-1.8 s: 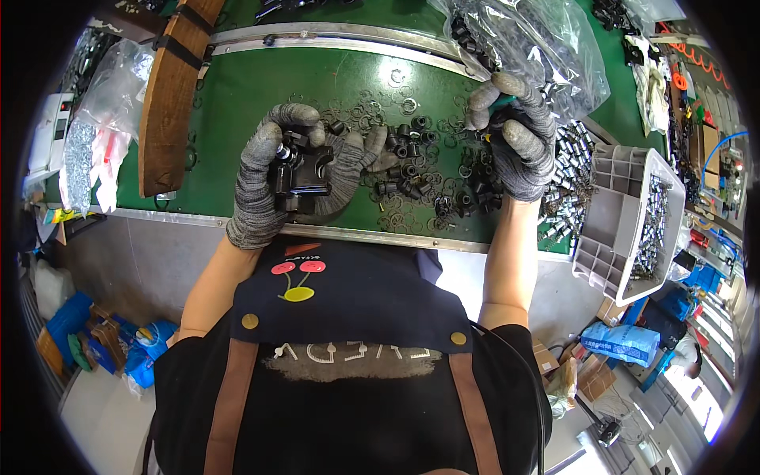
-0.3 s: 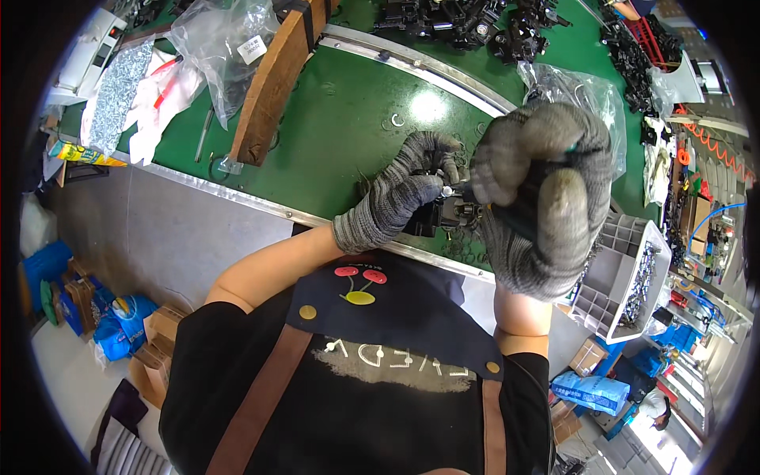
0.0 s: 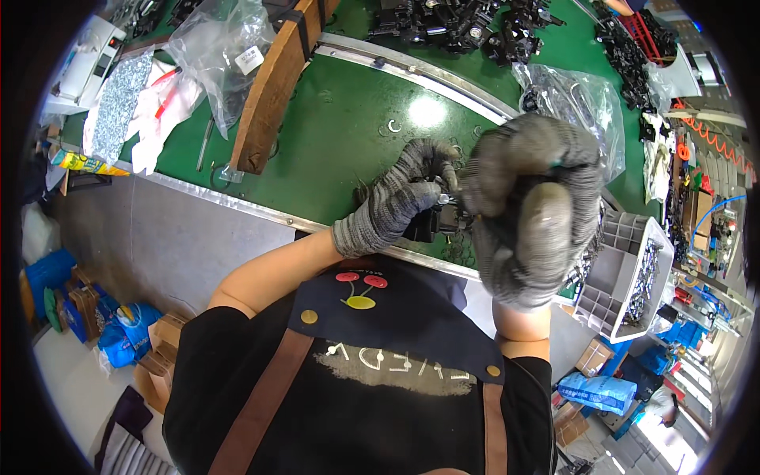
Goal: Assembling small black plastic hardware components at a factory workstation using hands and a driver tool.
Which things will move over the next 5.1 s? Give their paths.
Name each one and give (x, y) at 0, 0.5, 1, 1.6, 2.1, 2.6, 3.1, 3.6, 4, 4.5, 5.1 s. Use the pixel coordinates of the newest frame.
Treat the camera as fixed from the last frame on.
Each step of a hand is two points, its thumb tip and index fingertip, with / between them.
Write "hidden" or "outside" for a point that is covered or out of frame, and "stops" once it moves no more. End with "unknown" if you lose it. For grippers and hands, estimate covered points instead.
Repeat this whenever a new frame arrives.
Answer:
green-handled snap ring pliers: (511, 196) (499, 182) (540, 198) (476, 196) (536, 210) (501, 212) (498, 220) (485, 216) (483, 212) (517, 235) (490, 219)
left hand: (445, 186)/(456, 151) (439, 185)/(457, 152) (426, 182)/(449, 153) (424, 173)/(451, 152) (431, 169)/(453, 155) (454, 204)/(462, 163) (442, 198)/(459, 159) (454, 205)/(461, 160) (455, 196)/(463, 161) (446, 186)/(461, 158) (454, 189)/(466, 162)
right hand: (561, 185)/(526, 129) (446, 152)/(470, 124) (517, 185)/(537, 162) (473, 207)/(476, 182) (576, 239)/(631, 144) (488, 262)/(549, 178) (509, 271)/(589, 198) (473, 282)/(553, 188) (475, 272)/(561, 176) (529, 231)/(568, 192) (497, 232)/(570, 165)

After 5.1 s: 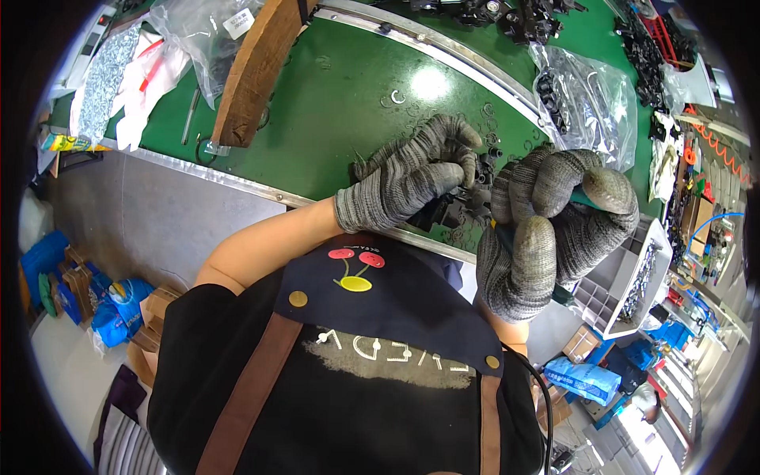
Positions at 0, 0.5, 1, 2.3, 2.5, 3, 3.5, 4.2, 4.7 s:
black hardware assembly with silver pin: (442, 202) (449, 207) (447, 214) (435, 200) (433, 198) (430, 183) (444, 189) (450, 202) (451, 206)
green-handled snap ring pliers: (517, 222) (494, 216) (505, 227) (535, 197) (501, 214) (493, 199) (559, 203) (518, 201) (525, 197)
left hand: (466, 174)/(480, 145) (469, 186)/(481, 154) (467, 192)/(477, 156) (437, 163)/(469, 137) (440, 156)/(466, 131) (431, 131)/(466, 123) (450, 144)/(473, 131) (469, 167)/(479, 142) (469, 168)/(473, 153)
right hand: (524, 241)/(608, 174) (517, 273)/(594, 202) (540, 246)/(580, 231) (508, 173)/(524, 158) (466, 196)/(486, 173) (468, 187)/(484, 172) (605, 248)/(673, 194) (553, 218)/(620, 190) (576, 207)/(602, 178)

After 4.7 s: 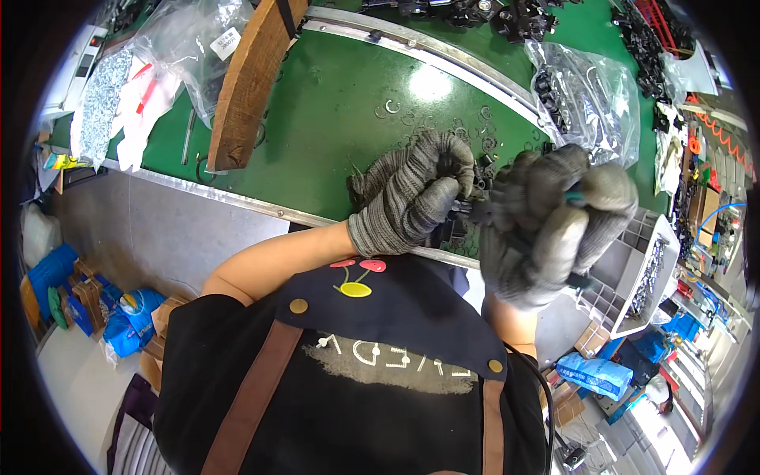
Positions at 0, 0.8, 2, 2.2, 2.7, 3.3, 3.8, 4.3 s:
black hardware assembly with silver pin: (449, 221) hidden (437, 219) (437, 217) (435, 212) (428, 218) (438, 220) (445, 227)
green-handled snap ring pliers: (517, 223) (524, 221) (550, 258) (517, 242) (529, 222) (488, 222) (484, 221) (499, 204)
left hand: (466, 183)/(470, 166) (457, 204)/(470, 163) (446, 203)/(463, 154) (447, 202)/(464, 150) (444, 214)/(466, 161) (450, 180)/(466, 154) (451, 241)/(465, 170) (464, 267)/(483, 210)
right hand: (568, 237)/(600, 199) (475, 191)/(516, 138) (519, 223)/(601, 191) (527, 224)/(628, 219) (508, 191)/(533, 169) (460, 186)/(474, 152) (462, 175)/(475, 148) (463, 175)/(491, 140)

